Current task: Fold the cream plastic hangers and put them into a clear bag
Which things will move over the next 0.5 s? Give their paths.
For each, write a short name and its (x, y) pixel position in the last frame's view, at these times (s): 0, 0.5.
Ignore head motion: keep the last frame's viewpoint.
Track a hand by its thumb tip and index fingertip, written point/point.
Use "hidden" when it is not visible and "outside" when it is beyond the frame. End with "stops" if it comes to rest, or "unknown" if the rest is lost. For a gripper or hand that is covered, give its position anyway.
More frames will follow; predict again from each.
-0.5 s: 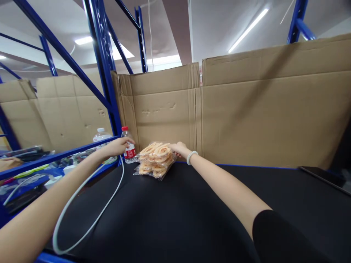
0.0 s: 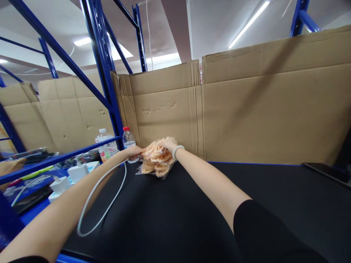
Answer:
clear plastic bag: (157, 149) (155, 141)
left hand: (147, 150)/(146, 151) (146, 143)/(145, 147)

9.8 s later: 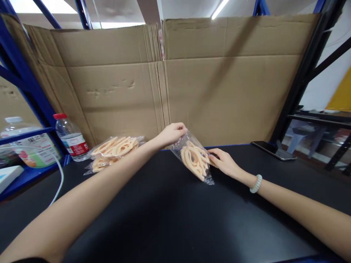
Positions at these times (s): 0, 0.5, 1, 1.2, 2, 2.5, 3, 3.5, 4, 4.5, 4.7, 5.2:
clear plastic bag: (193, 156) (165, 122) (127, 138) (125, 135) (156, 155) (159, 156) (117, 140) (113, 139) stops
cream folding hanger: hidden (205, 189) (205, 189) (205, 189) (205, 189) (205, 189) (205, 189) (185, 173) (186, 163) (187, 160) (186, 159) (187, 155)
cream folding hanger: hidden (184, 174) (184, 174) (184, 174) (184, 174) (184, 174) (184, 174) (168, 169) (167, 161) stops
cream folding hanger: hidden (192, 158) (180, 152) stops
cream folding hanger: hidden (205, 158) (207, 159) (195, 150) stops
smartphone: (273, 150) (273, 150) (273, 150) (273, 150) (273, 150) (273, 150) (273, 150) (273, 150) (273, 150) (272, 147) (272, 145) (269, 142)
left hand: (186, 131)/(184, 136) (157, 100)/(159, 103) (112, 123)/(109, 125) (116, 123)/(104, 115) (147, 132)/(150, 121) (131, 135)/(140, 124) (102, 128)/(104, 128) (187, 189)/(191, 168) (179, 169)/(183, 166) (179, 168)/(183, 166) (179, 168)/(182, 165) (179, 167)/(183, 163)
right hand: (210, 154)/(205, 153) (206, 156)/(204, 156) (206, 155)/(205, 158) (205, 167)/(200, 151) (195, 145)/(190, 138) (162, 120)/(162, 119) (193, 165)/(187, 151) (186, 178)/(180, 160) (243, 141)/(247, 141) (265, 148)/(279, 145) (265, 149)/(278, 143) (266, 148)/(277, 139)

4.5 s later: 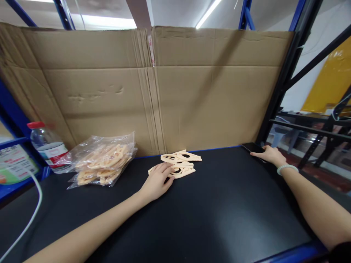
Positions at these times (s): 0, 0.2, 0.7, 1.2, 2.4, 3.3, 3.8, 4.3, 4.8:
cream folding hanger: (179, 170) (178, 169) (179, 165) (180, 165) (178, 168) (173, 171) (170, 164) (178, 167) (171, 185)
left hand: (171, 177)/(175, 174) (171, 176)/(175, 173) (172, 175)/(176, 171) (172, 176)/(176, 170) (171, 179)/(175, 175) (173, 171)/(175, 171) (162, 164)/(166, 167) (175, 173)/(177, 176) (181, 182)/(182, 182)
right hand: (251, 151)/(262, 148) (251, 152)/(262, 146) (251, 152)/(261, 143) (251, 152)/(260, 142) (196, 166)/(196, 161) (184, 172)/(184, 177) (193, 160)/(194, 162) (190, 165)/(193, 165) (184, 178)/(182, 180)

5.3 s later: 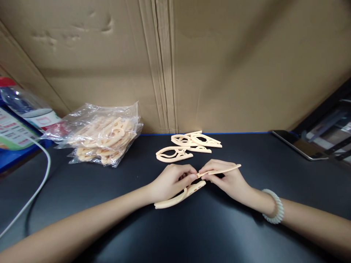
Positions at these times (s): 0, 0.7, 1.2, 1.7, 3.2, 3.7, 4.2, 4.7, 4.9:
cream folding hanger: (184, 193) (184, 199) (183, 199) (175, 169) (187, 171) (182, 165) (182, 166) (184, 167) (185, 171)
cream hanger hook piece: hidden hidden hidden (223, 154) (235, 169) stops
left hand: (198, 176)/(199, 183) (198, 182)/(194, 191) (199, 180)/(194, 193) (180, 154)/(186, 149) (195, 163)/(193, 172) (188, 154)/(187, 169) (187, 153)/(188, 169) (190, 156)/(189, 167) (194, 162)/(192, 164)
right hand: (203, 174)/(199, 176) (206, 184)/(206, 193) (209, 180)/(202, 186) (227, 165)/(218, 148) (205, 181)/(205, 189) (212, 179)/(207, 186) (234, 185)/(229, 196) (232, 178)/(211, 177) (215, 190)/(190, 182)

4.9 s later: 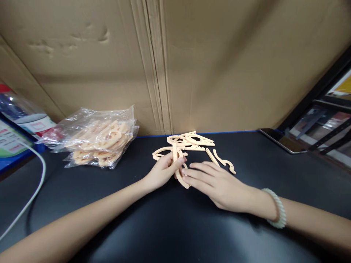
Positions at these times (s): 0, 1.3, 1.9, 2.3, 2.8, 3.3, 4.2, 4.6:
cream folding hanger: (180, 167) (182, 170) (181, 176) (180, 171) (181, 173) (180, 186) (168, 179) (172, 172)
left hand: (187, 159)/(186, 162) (184, 158)/(183, 162) (185, 164)/(189, 156) (181, 162)/(186, 152) (185, 169)/(189, 163) (183, 178)/(187, 179) (178, 152)/(177, 159) (174, 147)/(171, 154)
right hand: (207, 183)/(184, 177) (199, 182)/(192, 187) (198, 183)/(186, 170) (209, 160)/(204, 153) (200, 169)/(196, 167) (194, 178)/(196, 189) (224, 151)/(219, 154) (234, 157)/(227, 165)

